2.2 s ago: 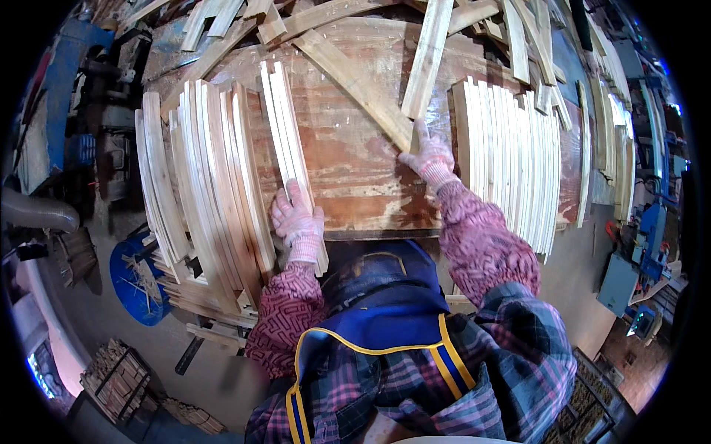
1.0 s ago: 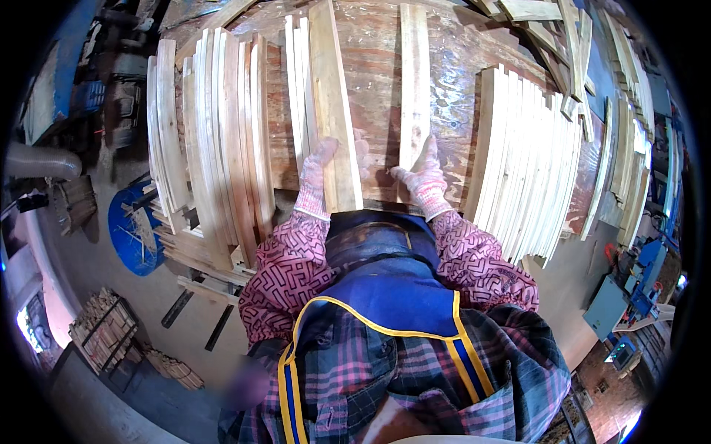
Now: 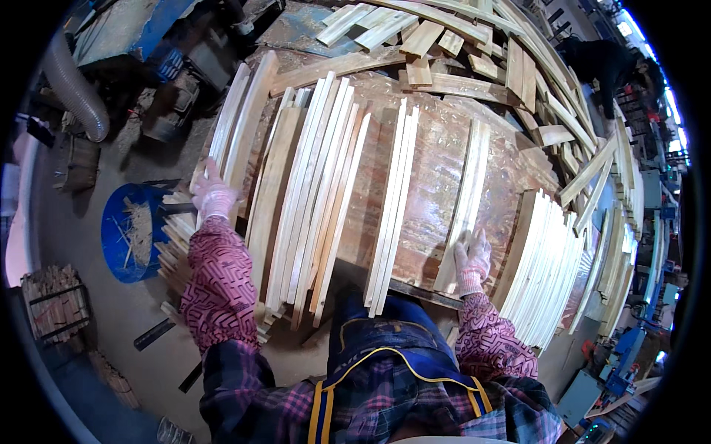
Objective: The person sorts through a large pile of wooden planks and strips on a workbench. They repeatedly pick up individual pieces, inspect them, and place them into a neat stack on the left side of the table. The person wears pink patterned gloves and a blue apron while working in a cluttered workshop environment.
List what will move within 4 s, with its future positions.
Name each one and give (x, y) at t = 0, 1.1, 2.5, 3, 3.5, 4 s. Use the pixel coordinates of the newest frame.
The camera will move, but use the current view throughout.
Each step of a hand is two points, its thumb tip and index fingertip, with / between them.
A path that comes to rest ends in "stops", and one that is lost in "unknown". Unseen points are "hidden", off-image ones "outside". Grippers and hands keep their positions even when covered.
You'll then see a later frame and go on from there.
pale wooden plank: (469, 200) (451, 176) (451, 176) hidden hidden hidden
light tan plank: (467, 87) (384, 8) (461, 202) (396, 172) (429, 140) hidden
pinkish wooden plank: hidden hidden hidden (504, 62) (510, 115) (470, 155)
reddish tan plank: hidden hidden hidden (570, 73) (570, 73) (565, 94)
left hand: (239, 194)/(208, 159) (236, 196)/(200, 171) (449, 227)/(431, 215) (391, 257)/(383, 227) (505, 140)/(500, 141) (466, 195)/(462, 185)
right hand: (458, 241)/(484, 227) (412, 27)/(410, 20) (471, 221)/(460, 210) (495, 83)/(513, 78) (526, 151)/(522, 151) (523, 134)/(533, 125)

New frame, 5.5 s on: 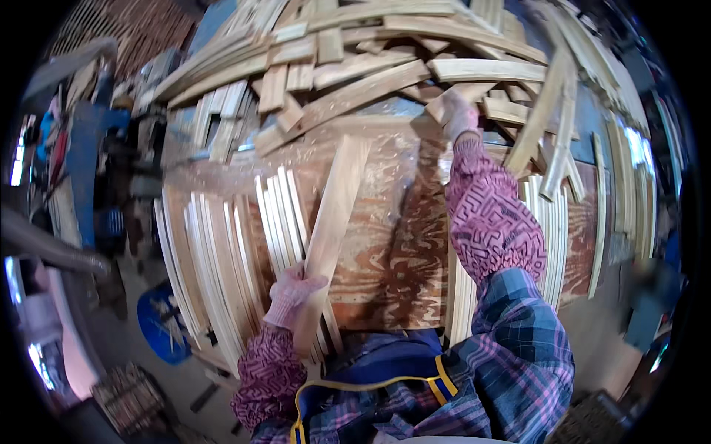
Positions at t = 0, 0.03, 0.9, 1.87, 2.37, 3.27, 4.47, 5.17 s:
reddish tan plank: (332, 233) (328, 233) (211, 388) hidden hidden hidden hidden hidden
tan wooden plank: (464, 97) (458, 94) hidden (326, 270) (298, 238) hidden hidden hidden
pale knotty plank: hidden hidden hidden hidden (303, 63) (298, 225) stops
pale yellowish plank: hidden hidden hidden hidden (325, 51) (340, 108) (250, 164) (274, 244)
left hand: (316, 279)/(308, 270) (319, 283)/(311, 272) (248, 376)/(252, 377) (297, 321)/(309, 307) (330, 297)/(304, 277) (334, 271)/(300, 255) (287, 237)/(277, 228) (299, 302)/(282, 298)
right hand: (435, 119)/(442, 108) (433, 115)/(440, 104) (362, 311)/(386, 285) (352, 324)/(347, 321) (366, 136)/(381, 99) (349, 167)/(350, 158) (252, 119)/(243, 86) (457, 94)/(448, 71)

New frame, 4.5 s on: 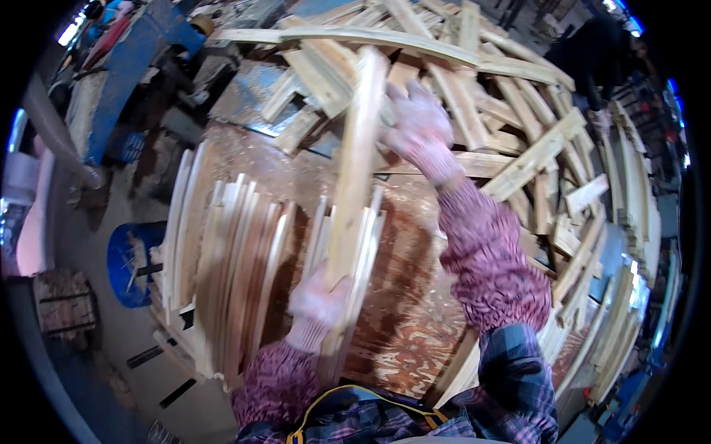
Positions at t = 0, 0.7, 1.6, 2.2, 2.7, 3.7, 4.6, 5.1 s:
pale yellowish plank: (353, 178) (313, 259) (297, 269) hidden hidden hidden hidden hidden
long pale wooden strip: hidden (489, 144) (545, 203) (545, 203) hidden hidden hidden hidden
white-edged plank: hidden hidden (382, 232) (389, 276) (389, 276) (389, 276) hidden hidden
wide pinkish plank: hidden hidden (486, 175) (430, 272) (403, 288) (296, 257) (300, 256) hidden
yellowish tan plank: hidden hidden hidden hidden hidden (386, 130) (425, 249) (302, 273)
brown wooden plank: hidden hidden hidden hidden hidden hidden (348, 104) (447, 211)
left hand: (351, 278)/(341, 258) (309, 327)/(288, 310) (368, 307)/(350, 272) (392, 359)/(401, 334) (368, 332)/(393, 332) (284, 322)/(276, 308) (421, 285)/(425, 273) (280, 349)/(275, 329)
right hand: (380, 129)/(391, 87) (556, 221)/(562, 198) (505, 216)/(509, 209) (524, 234)/(522, 227) (540, 161)/(511, 136) (384, 157)/(412, 134) (366, 159)/(390, 124) (493, 309)/(464, 291)

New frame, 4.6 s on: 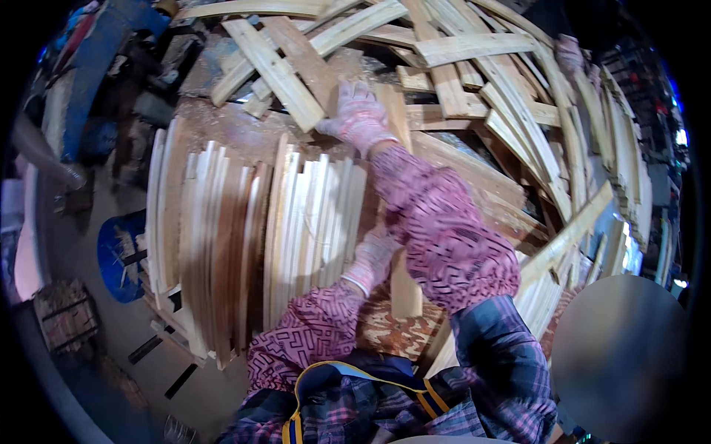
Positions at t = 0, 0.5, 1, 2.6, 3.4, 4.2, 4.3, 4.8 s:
yellowish tan plank: (400, 200) (279, 240) (271, 250) hidden hidden hidden hidden hidden
brown wooden plank: (306, 64) (418, 160) (383, 229) (359, 244) hidden hidden hidden hidden
cream knotty plank: (274, 72) (274, 72) (274, 72) (398, 123) (434, 272) (434, 272) (434, 272) (390, 290)
whitish wooden plank: (472, 47) (472, 47) (472, 47) (472, 47) (506, 64) (477, 119) (469, 244) (393, 262)
left hand: (400, 237)/(403, 225) (268, 322)/(259, 301) (271, 292)/(248, 265) (279, 282)/(257, 260) (291, 287)/(273, 266) (279, 294)/(262, 265) (286, 278)/(274, 260) (288, 273)/(275, 260)
right hand: (329, 116)/(350, 79) (478, 254)/(445, 238) (376, 343)/(375, 331) (412, 161)/(407, 153) (461, 68)/(470, 80) (480, 210)/(496, 182) (423, 307)/(449, 282) (376, 322)/(393, 297)

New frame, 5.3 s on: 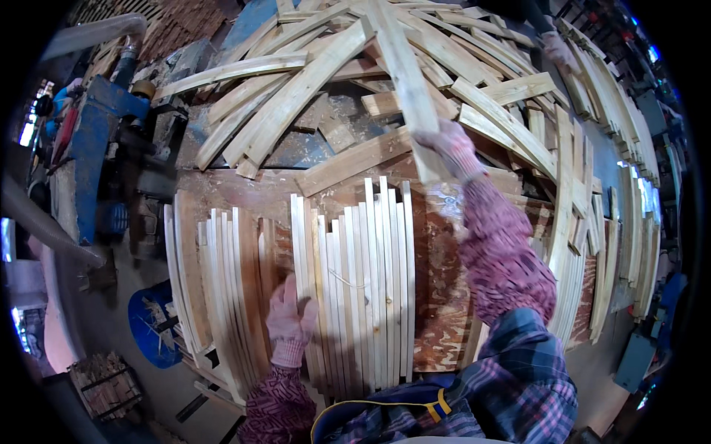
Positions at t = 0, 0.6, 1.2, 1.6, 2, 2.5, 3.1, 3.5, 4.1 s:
pale wooden plank: (405, 83) (272, 278) (267, 267) hidden hidden hidden hidden hidden hidden
wide cream plank: (306, 89) (339, 102) (306, 186) (286, 267) (296, 275) hidden hidden hidden hidden
long yellowish plank: hidden (289, 105) (314, 94) (371, 116) (455, 290) (259, 286) (264, 264) hidden hidden
bundle of pale planks: (353, 289) (353, 289) (353, 289) (353, 289) (353, 289) (353, 289) (363, 307) (379, 371) (391, 409)
left hand: (320, 302)/(295, 273) (282, 339)/(268, 330) (329, 234)/(323, 212) (300, 350)/(283, 335) (315, 332)/(298, 308) (266, 351)/(253, 340) (317, 276)/(302, 263) (306, 322)/(300, 274) (306, 330)/(310, 298)
right hand: (421, 137)/(429, 136) (370, 100)/(346, 71) (334, 106)/(331, 78) (409, 145)/(413, 142) (463, 288)/(446, 281) (441, 282)/(443, 270) (407, 258)/(428, 261) (463, 264)/(469, 248) (487, 368)/(478, 360)

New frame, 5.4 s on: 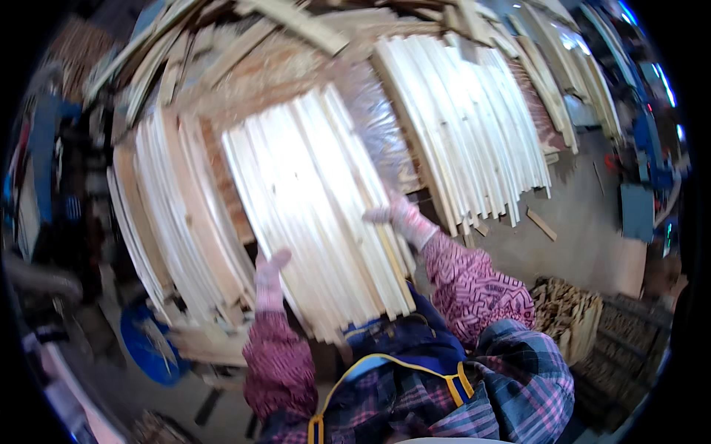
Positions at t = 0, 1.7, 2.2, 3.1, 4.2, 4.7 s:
bundle of pale planks: (317, 211) (476, 116) (456, 93) stops
pale wooden slat: hidden (480, 102) (483, 94) (210, 189) (230, 208) (230, 208)
long pale streaked plank: hidden (493, 108) (515, 91) (271, 33) (284, 40) (284, 40)
short light plank: hidden hidden hidden (173, 57) (219, 151) (218, 156)
orange-tan plank: hidden hidden hidden (169, 64) (165, 64) (244, 94)
left hand: (284, 250)/(271, 237) (456, 121)/(415, 102) (539, 121)/(521, 109) (243, 237)/(236, 228) (295, 235)/(284, 235) (285, 223)/(281, 211)
right hand: (365, 214)/(370, 181) (513, 115)/(510, 121) (537, 108)/(532, 112) (323, 67)/(322, 51) (233, 94)/(230, 71) (326, 143)/(335, 130)

